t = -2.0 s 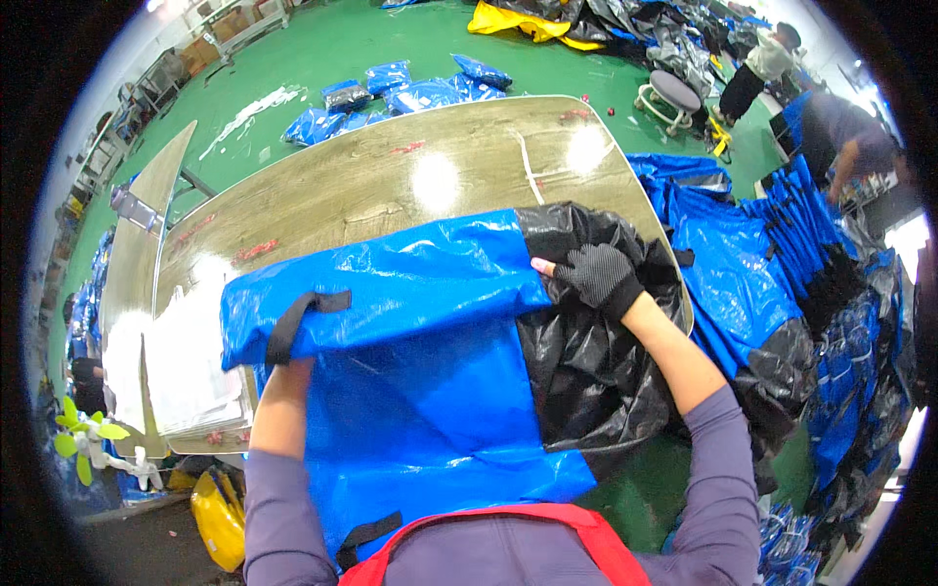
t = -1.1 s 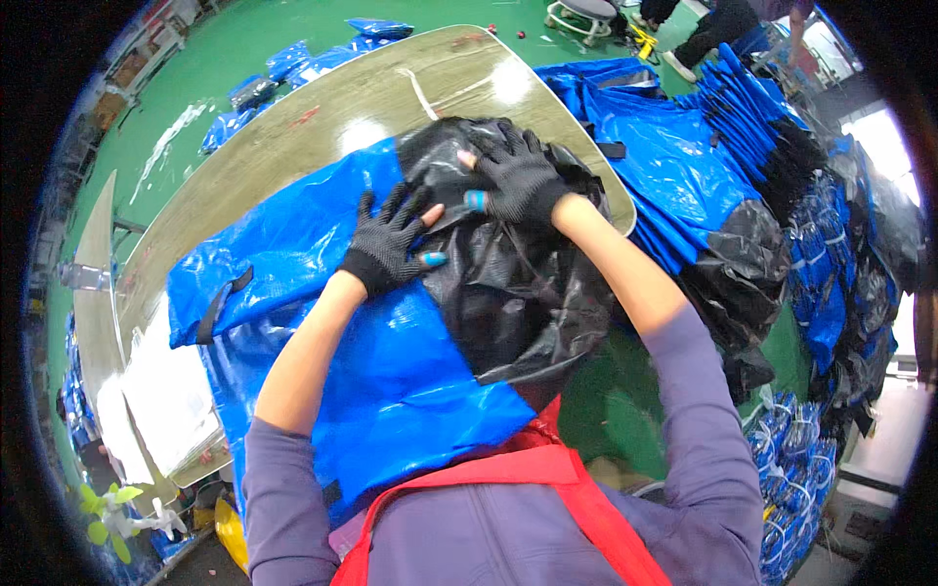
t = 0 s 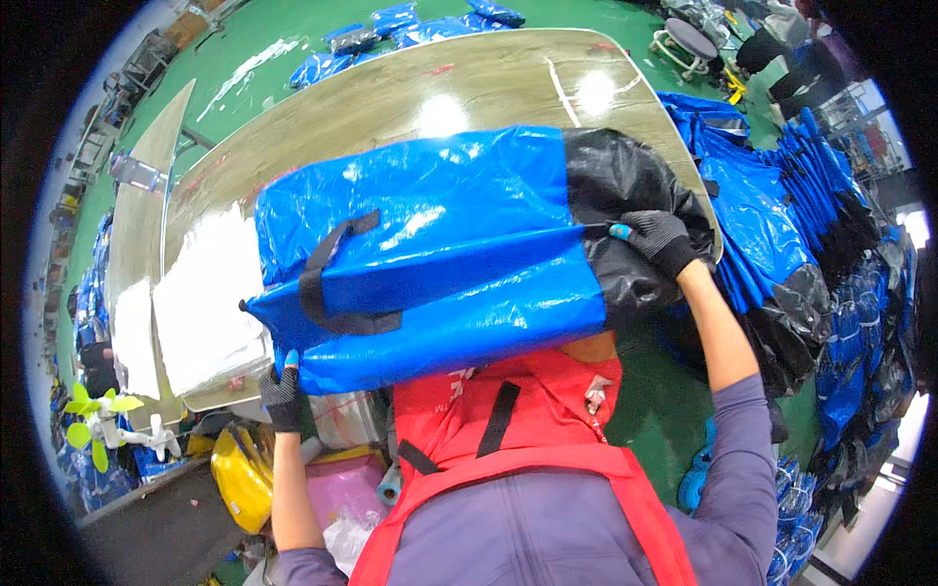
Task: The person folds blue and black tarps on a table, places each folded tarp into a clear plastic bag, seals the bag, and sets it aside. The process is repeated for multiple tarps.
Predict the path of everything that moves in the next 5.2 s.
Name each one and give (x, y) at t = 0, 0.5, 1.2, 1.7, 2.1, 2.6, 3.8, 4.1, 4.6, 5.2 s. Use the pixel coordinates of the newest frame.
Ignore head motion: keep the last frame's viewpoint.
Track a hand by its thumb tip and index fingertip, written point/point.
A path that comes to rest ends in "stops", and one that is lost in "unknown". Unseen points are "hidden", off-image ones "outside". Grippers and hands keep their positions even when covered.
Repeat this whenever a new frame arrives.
blue and black tarp: (462, 256) (492, 245) (511, 272) (501, 268) (494, 267) (521, 260) (440, 266) (442, 269) (457, 272) (436, 277)
left hand: (288, 356)/(284, 361) (341, 256)/(339, 234) (518, 289)/(548, 267) (305, 334)/(302, 299) (310, 326)/(304, 339) (471, 296)/(442, 237) (543, 327)/(549, 286) (506, 252)/(508, 209) (512, 306)/(500, 256) (372, 299)/(344, 256)
right hand: (608, 224)/(617, 219) (603, 224)/(626, 212) (622, 292)/(619, 265) (574, 207)/(583, 191) (580, 197)/(604, 190) (606, 197)/(625, 170) (524, 283)/(527, 213) (546, 173)/(545, 155) (489, 119)/(474, 120) (424, 177)/(425, 158)

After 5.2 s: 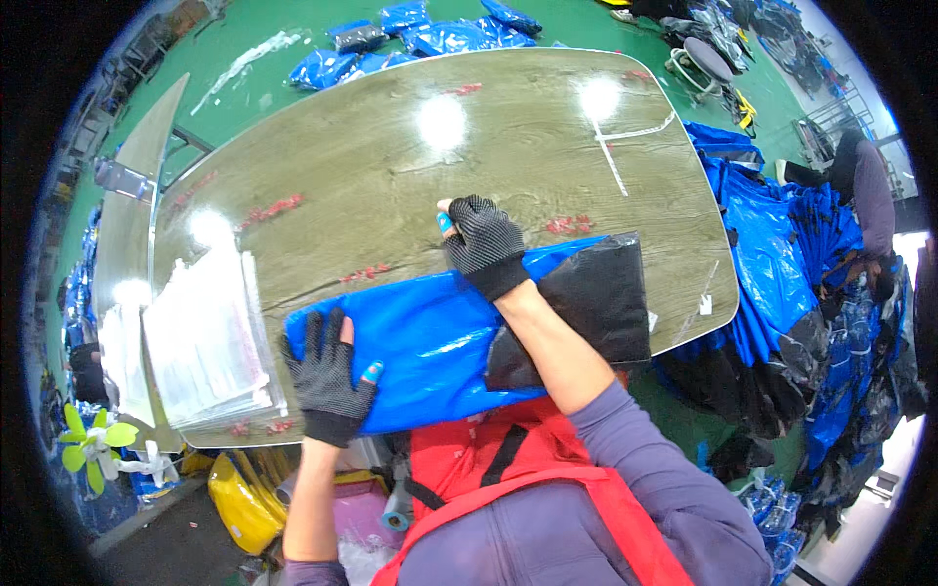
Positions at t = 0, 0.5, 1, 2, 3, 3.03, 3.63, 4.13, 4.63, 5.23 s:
blue and black tarp: (462, 334) (458, 325) (504, 305) (541, 319) (532, 274) (531, 274) (531, 275) (525, 279) (573, 264) (605, 276)
clear plastic bag: hidden hidden hidden hidden (207, 338) (210, 332) (208, 336) (199, 352) (379, 310) (391, 292)
left hand: (391, 354)/(359, 305) (307, 347)/(285, 336) (423, 364)/(414, 292) (540, 279)/(540, 235) (202, 368)/(191, 373) (197, 373)/(187, 380) (214, 337)/(189, 339) (265, 327)/(251, 315) (438, 377)/(430, 337) (421, 353)/(390, 315)
right hand: (450, 220)/(452, 197) (423, 335)/(432, 278) (479, 372)/(468, 344) (568, 299)/(582, 251) (588, 281)/(575, 268) (589, 283)/(575, 268) (591, 282)/(576, 271) (585, 286)/(568, 274) (638, 287)/(612, 277) (663, 300)/(635, 287)

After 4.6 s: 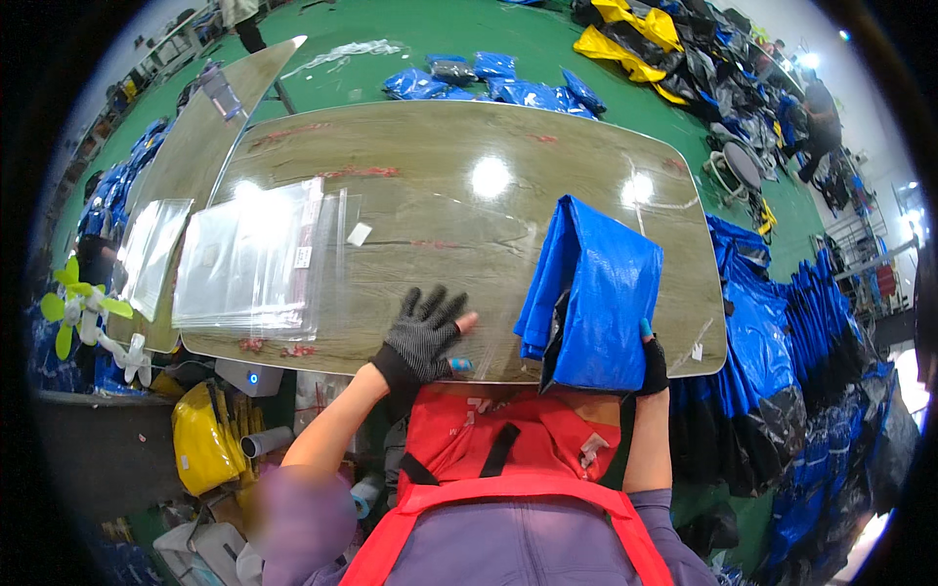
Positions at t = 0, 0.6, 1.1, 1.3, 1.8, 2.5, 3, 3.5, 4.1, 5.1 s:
blue and black tarp: (594, 296) (618, 310) (583, 360) (587, 365) (586, 362) (538, 375) (478, 415) (490, 414) (474, 410) (476, 415)
clear plastic bag: (432, 278) (446, 269) (445, 265) (448, 266) (448, 271) (437, 272) (458, 283) (476, 290) (478, 299) (506, 306)
left hand: (462, 353)/(467, 314) (453, 328)/(438, 287) (480, 314)/(475, 302) (476, 309)/(474, 297) (482, 305)/(477, 295) (452, 319)/(449, 300) (453, 356)/(452, 343) (448, 366)/(450, 345) (435, 340)/(408, 291) (447, 379)/(431, 355)
right hand: (644, 322)/(623, 315) (662, 335)/(640, 326) (632, 350)/(618, 336) (636, 353)/(620, 342) (639, 348)/(618, 342) (592, 379)/(578, 356) (555, 349)/(552, 348) (552, 350)/(535, 353) (544, 341)/(538, 341) (589, 369)/(583, 355)

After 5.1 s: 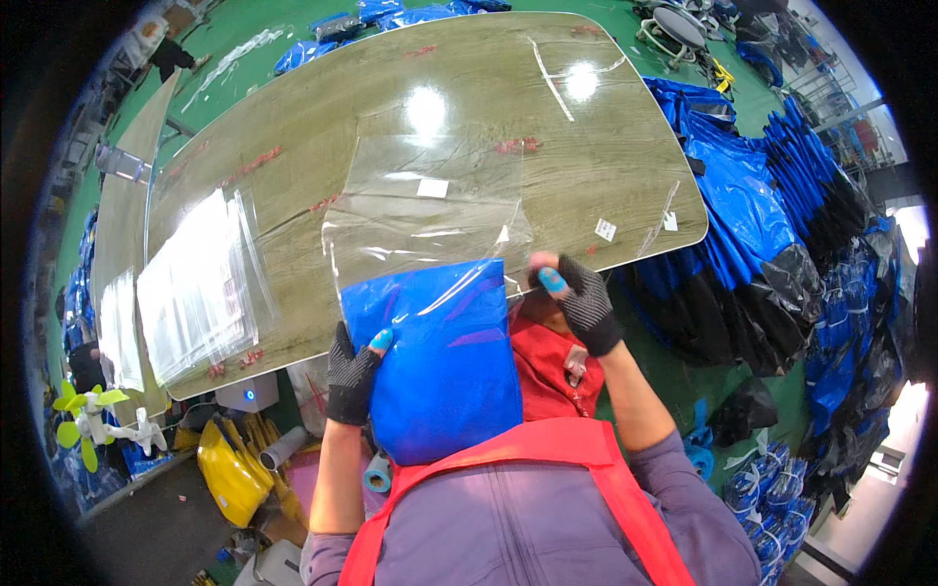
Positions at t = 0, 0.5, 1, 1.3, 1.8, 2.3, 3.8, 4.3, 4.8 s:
blue and black tarp: (434, 359) (491, 352) (481, 353) (471, 359) (484, 345) (480, 337) (451, 355) (445, 332) (460, 300)
clear plastic bag: (428, 234) (474, 232) (463, 243) (457, 280) (466, 269) (461, 281) (453, 325) (451, 321) (467, 300)
left hand: (386, 334)/(372, 312) (444, 370)/(438, 353) (387, 368)/(395, 353) (431, 396)/(405, 340) (429, 411)/(439, 363) (446, 411)/(440, 345) (427, 368)/(415, 325) (422, 361)/(400, 314) (369, 325)/(309, 224)
right hand: (533, 275)/(527, 259) (533, 323)/(527, 319) (529, 395)/(530, 381) (520, 372)/(516, 333) (566, 323)/(533, 304) (530, 363)/(527, 322) (520, 352)/(514, 302) (508, 374)/(494, 326) (518, 272)/(534, 196)

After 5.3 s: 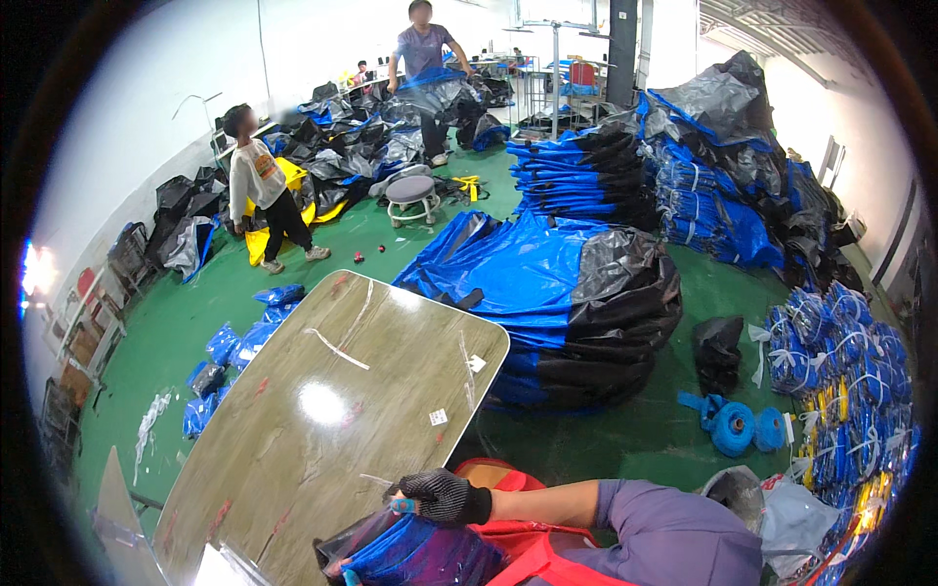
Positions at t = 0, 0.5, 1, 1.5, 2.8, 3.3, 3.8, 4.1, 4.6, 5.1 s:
blue and black tarp: (418, 554) (337, 497) (420, 546) (399, 564) (399, 557) (399, 557) (399, 557) (399, 557) (412, 559) (217, 386)
clear plastic bag: (410, 549) (319, 483) (402, 534) (377, 549) (390, 537) (388, 543) (388, 547) (388, 548) (410, 556) (215, 383)
left hand: (350, 555)/(346, 547) (217, 486)/(207, 482) (314, 538)/(327, 530) (277, 530)/(287, 529) (296, 531)/(293, 515) (289, 518)/(306, 514) (269, 535)/(279, 522) (273, 548)/(282, 531) (345, 563)/(312, 546) (200, 433)/(178, 422)
right hand: (394, 505)/(393, 502) (251, 383)/(247, 357) (370, 459)/(361, 456) (353, 464)/(351, 459) (291, 513)/(291, 502) (319, 493)/(301, 491) (347, 262)/(344, 272) (370, 431)/(358, 436) (420, 499)/(383, 487) (373, 405)/(359, 400)

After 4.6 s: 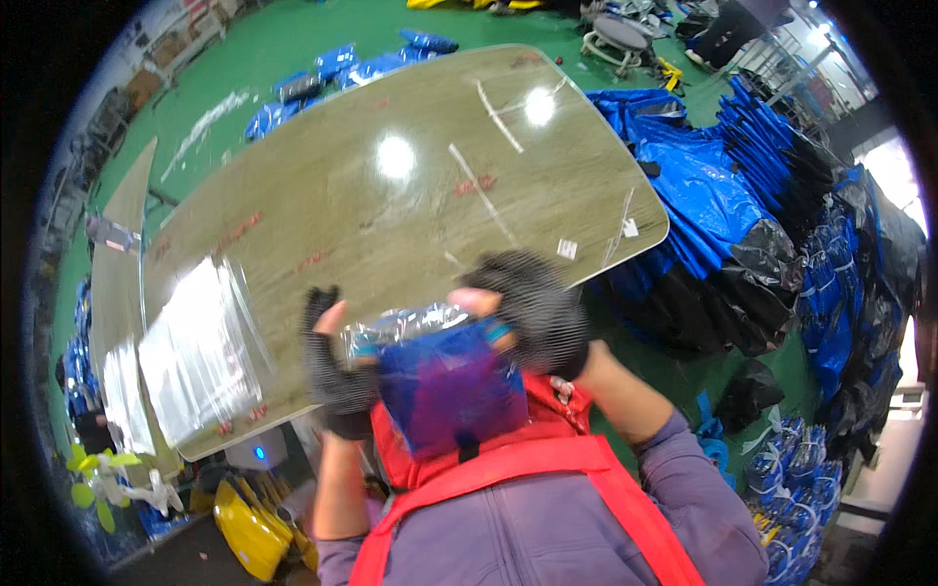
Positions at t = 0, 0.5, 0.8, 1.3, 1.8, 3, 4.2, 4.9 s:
blue and black tarp: (447, 385) (333, 76) (327, 69) stops
clear plastic bag: (444, 378) (332, 73) stops
blue and black tarp: (701, 183) (701, 183) (701, 183) (713, 197) (761, 199) (714, 191) (472, 276) (457, 255)
thin adhesive backing strip: (482, 193) (492, 179) (502, 175) (561, 224) (512, 188) (480, 206) hidden hidden
left hand: (365, 348)/(338, 310) (282, 117)/(257, 97) (508, 245)/(513, 230) (330, 260)/(336, 223) (532, 230)/(491, 184) (410, 312)/(413, 329) (254, 296)/(237, 292) (482, 258)/(476, 212)
right hand: (509, 327)/(484, 292) (549, 197)/(528, 179) (505, 236)/(504, 193) (692, 211)/(692, 206) (519, 252)/(504, 227) (690, 194)/(692, 197) (635, 174)/(639, 177) (581, 176)/(588, 172)

